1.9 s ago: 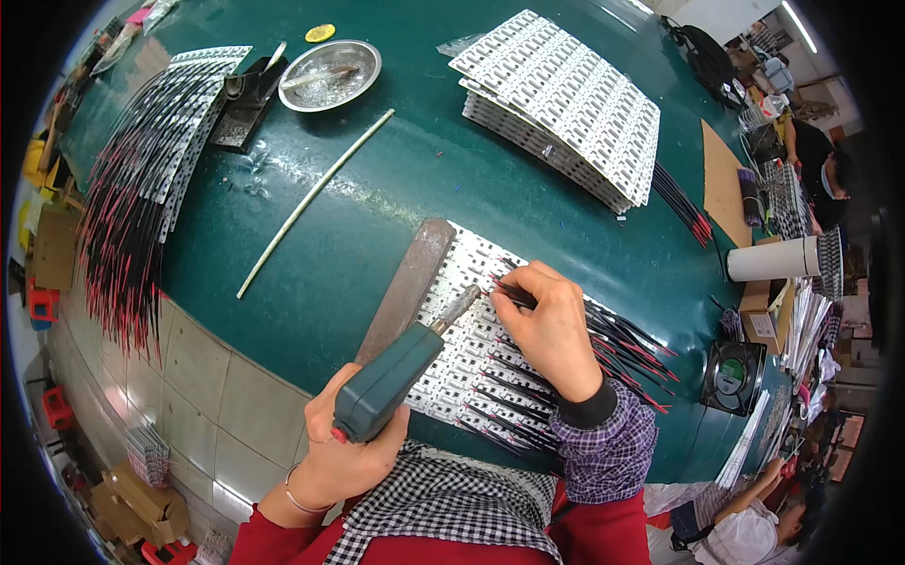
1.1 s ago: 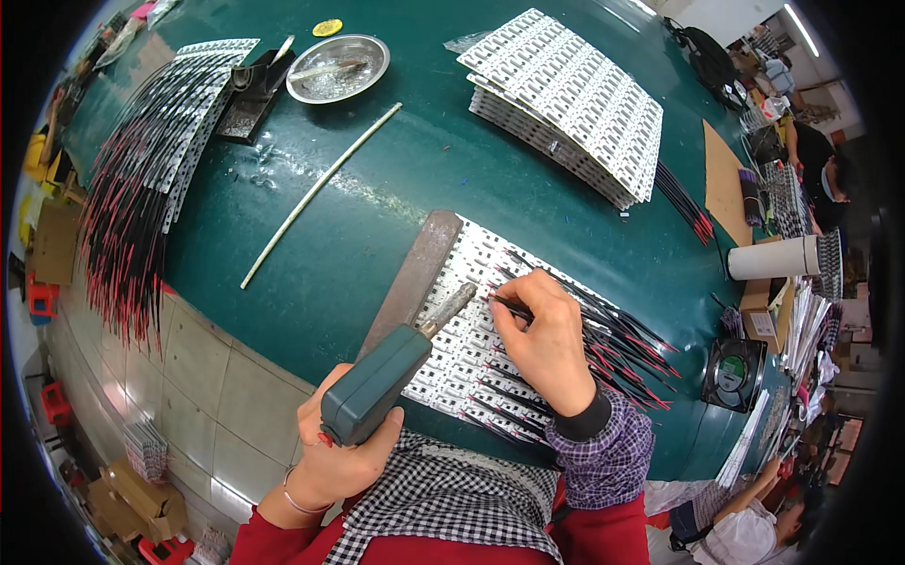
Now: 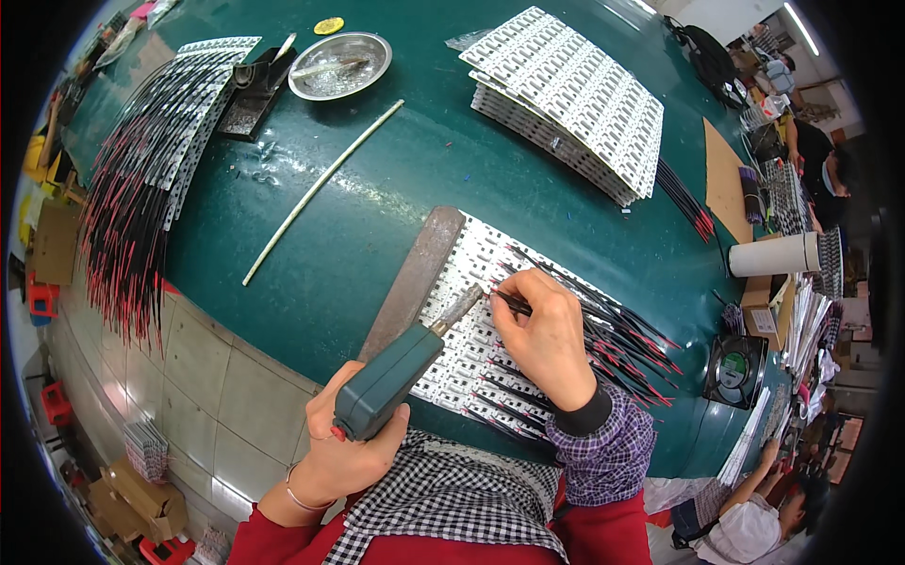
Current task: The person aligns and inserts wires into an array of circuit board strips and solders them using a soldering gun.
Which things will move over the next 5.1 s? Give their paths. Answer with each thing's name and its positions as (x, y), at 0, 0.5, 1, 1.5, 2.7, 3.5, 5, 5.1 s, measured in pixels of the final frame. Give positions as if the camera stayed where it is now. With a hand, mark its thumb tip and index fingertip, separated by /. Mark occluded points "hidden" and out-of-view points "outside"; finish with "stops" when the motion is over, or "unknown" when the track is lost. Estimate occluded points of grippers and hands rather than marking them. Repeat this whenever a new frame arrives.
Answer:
dark green soldering gun: (394, 371) (385, 368) (393, 371) (385, 374) (355, 378) (381, 387) (374, 390) (366, 388)
small bunch of black and red wires: (516, 302) (516, 299) (516, 300) (519, 294) (513, 295) (509, 326) stops
left hand: (401, 411)/(394, 392) (397, 408)/(386, 386) (400, 408)/(393, 388) (397, 412)/(391, 394) (383, 416)/(368, 387) (390, 422)/(385, 401) (390, 427)/(382, 407) (384, 427)/(373, 405)
right hand: (496, 299)/(506, 297) (499, 296)/(506, 294) (500, 297)/(508, 297) (501, 295)/(508, 293) (493, 319)/(492, 294) (494, 317)/(500, 317) stops

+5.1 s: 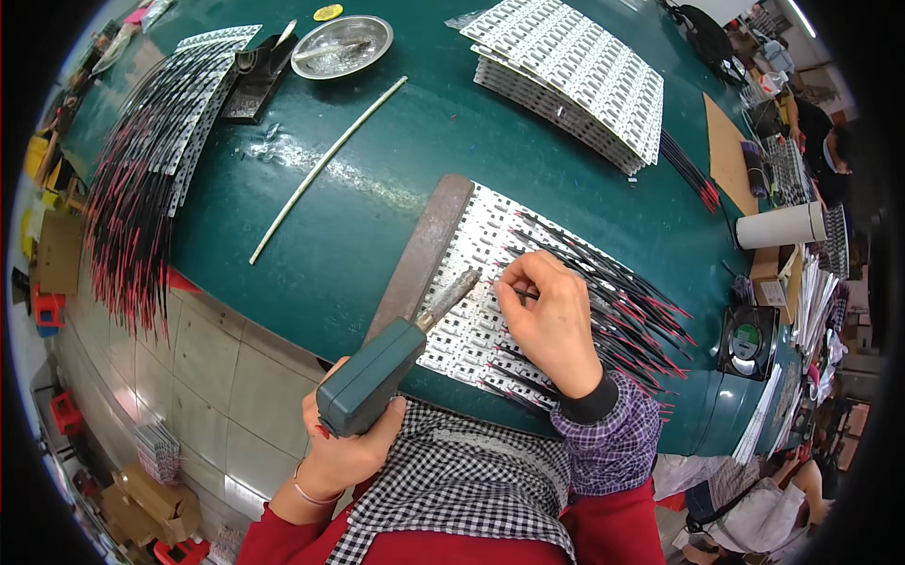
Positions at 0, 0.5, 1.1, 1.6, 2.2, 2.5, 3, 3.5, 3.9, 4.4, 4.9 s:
dark green soldering gun: (378, 366) (392, 365) (349, 334) (292, 323) (293, 344) (273, 331) (309, 364) (366, 379) (382, 377) (376, 381) (385, 383)
thick bunch of black and red wires: hidden hidden hidden (694, 186) (710, 203) (740, 239) (622, 288) (518, 300) (512, 299) stops
left hand: (397, 406)/(386, 383) (403, 401)/(398, 382) (383, 380)/(356, 333) (327, 361)/(287, 308) (336, 389)/(296, 328) (331, 379)/(291, 324) (348, 410)/(320, 360) (388, 417)/(376, 388) (394, 412)/(389, 388) (393, 415)/(384, 396) (394, 416)/(388, 399)
right hand: (502, 285)/(511, 285) (500, 287)/(510, 287) (538, 300)/(535, 293) (653, 147)/(653, 129) (672, 157)/(674, 152) (664, 193)/(668, 191) (573, 274)/(571, 259) (495, 302)/(505, 293) stops

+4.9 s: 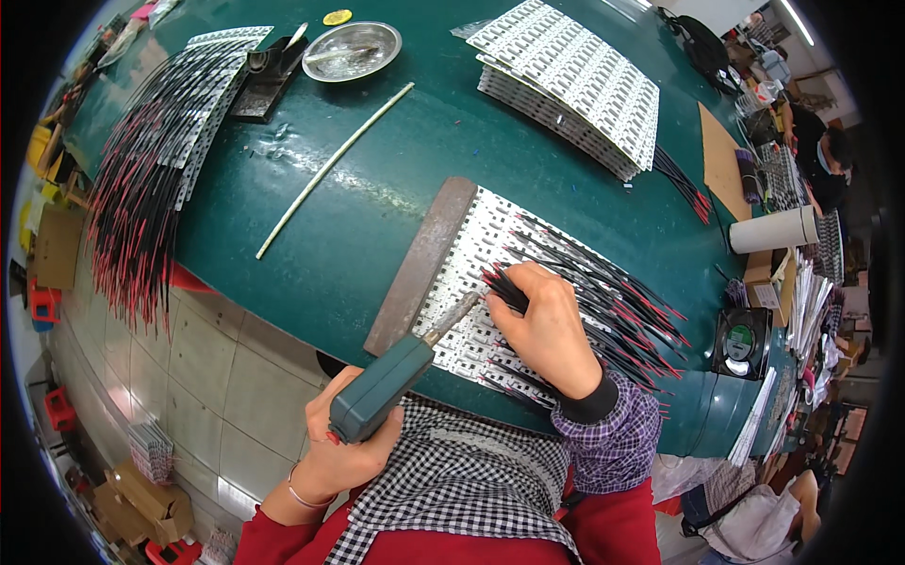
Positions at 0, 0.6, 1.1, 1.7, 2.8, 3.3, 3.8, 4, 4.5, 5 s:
dark green soldering gun: (387, 379) (352, 383) (371, 391) (380, 389) (353, 398) (362, 404) (367, 402) (373, 402) (365, 405) (374, 408)
thick bunch of black and red wires: (512, 294) (528, 302) (508, 320) (506, 318) (516, 318) (502, 338) (502, 336) (501, 334) (500, 331) (504, 326)
left hand: (396, 412)/(390, 395) (381, 422)/(367, 377) (388, 423)/(379, 398) (391, 424)/(386, 405) (380, 431)/(369, 406) (381, 435)/(372, 412) (383, 434)/(375, 412) (385, 434)/(377, 414) (381, 438)/(373, 419) (384, 439)/(376, 421)
right hand: (493, 299)/(506, 292) (522, 310)/(528, 294) (492, 325)/(501, 311) (491, 324)/(497, 309) (502, 316)/(505, 303) (488, 344)/(492, 322) (493, 343)/(496, 321) (487, 343)/(493, 321) (486, 342)/(494, 320) (484, 332)/(494, 323)

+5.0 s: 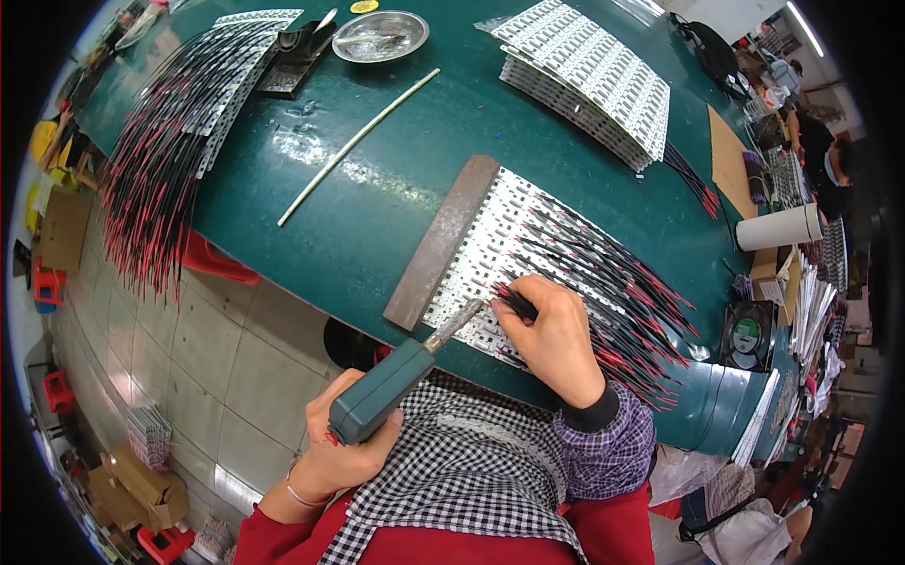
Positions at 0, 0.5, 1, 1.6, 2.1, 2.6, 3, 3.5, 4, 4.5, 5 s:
dark green soldering gun: (387, 383) (360, 387) (374, 392) (374, 393) (378, 395) (356, 401) (379, 396) (357, 400) (350, 404) (370, 406) (374, 407)
thick bunch of black and red wires: (520, 304) (544, 311) (512, 326) (510, 325) (516, 321) (517, 325) (507, 317) (514, 322) (514, 342) (504, 335) (505, 334)
left hand: (395, 415)/(389, 396) (385, 419)/(376, 391) (389, 424)/(380, 397) (389, 425)/(381, 405) (388, 426)/(381, 407) (379, 433)/(369, 408) (389, 427)/(382, 407) (382, 430)/(372, 405) (375, 433)/(364, 404) (382, 436)/(375, 416) (383, 437)/(379, 419)
right hand: (500, 309)/(510, 301) (530, 316)/(531, 297) (496, 335)/(503, 315) (497, 334)/(504, 316) (495, 325)/(502, 312) (502, 327)/(507, 313) (488, 320)/(499, 310) (501, 328)/(504, 312) (499, 346)/(502, 329) (492, 342)/(495, 327) (492, 342)/(496, 327)

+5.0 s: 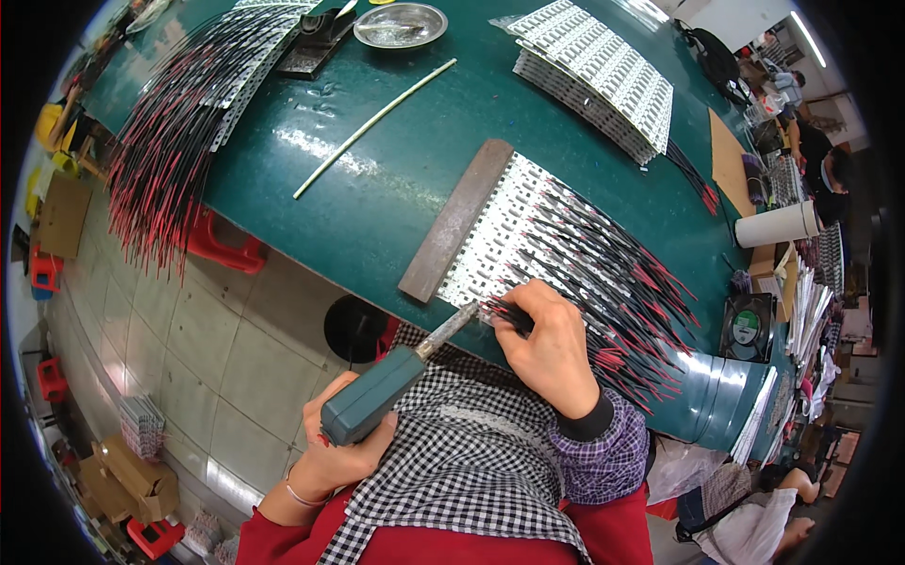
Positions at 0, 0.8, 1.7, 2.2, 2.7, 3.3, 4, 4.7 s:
dark green soldering gun: (380, 387) (359, 393) (393, 278) (238, 253) (340, 237) (436, 227) (457, 233) (455, 236)
thick bunch of black and red wires: (515, 315) (516, 314) (569, 311) (689, 246) (576, 210) (571, 208) stops
flat rusty metal bar: (455, 219) (455, 219) (447, 215) (436, 228) stops
white circuit board panel with wires: (537, 258) (537, 258) (547, 272) stops
left hand: (389, 419)/(386, 400) (379, 422)/(375, 404) (406, 298)/(387, 277) (299, 281)/(247, 238) unknown
right hand: (502, 323)/(506, 308) (500, 320)/(504, 307) (576, 313)/(574, 302) (676, 243)/(668, 210) (558, 206)/(562, 202) stops

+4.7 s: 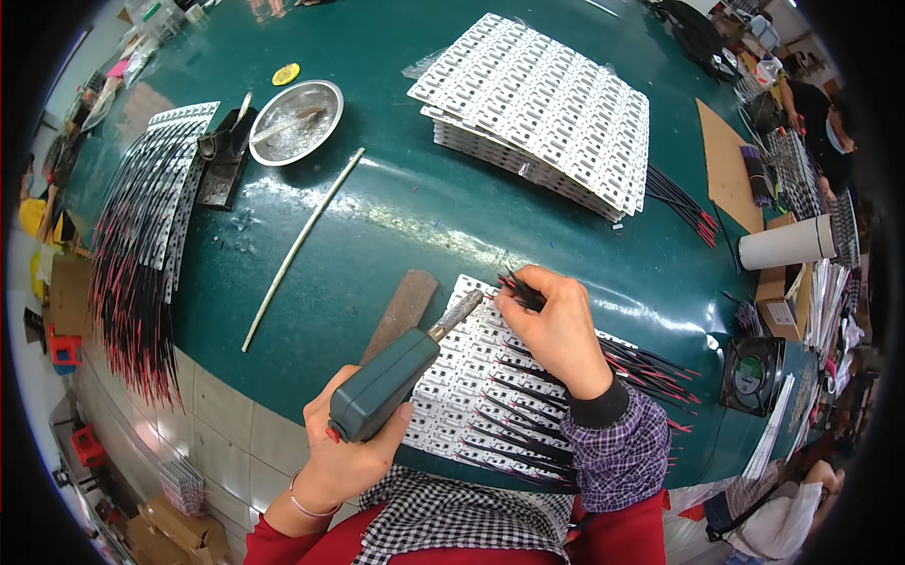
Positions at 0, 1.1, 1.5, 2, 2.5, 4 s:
dark green soldering gun: (390, 376) (332, 384) (382, 393) (384, 394) (387, 396) (381, 407)
thick bunch of black and red wires: (526, 294) (512, 317) (515, 315) (513, 314) (517, 310) (509, 336)
left hand: (407, 407)/(395, 385) (369, 435)/(338, 375) (408, 434)/(395, 406) (408, 432)/(394, 404) (404, 433)/(393, 407) (401, 444)/(388, 417)
right hand: (505, 296)/(510, 290) (499, 317)/(507, 307) (497, 315)/(506, 310) (496, 315)/(502, 308) (498, 312)/(506, 303) (494, 339)/(500, 326)

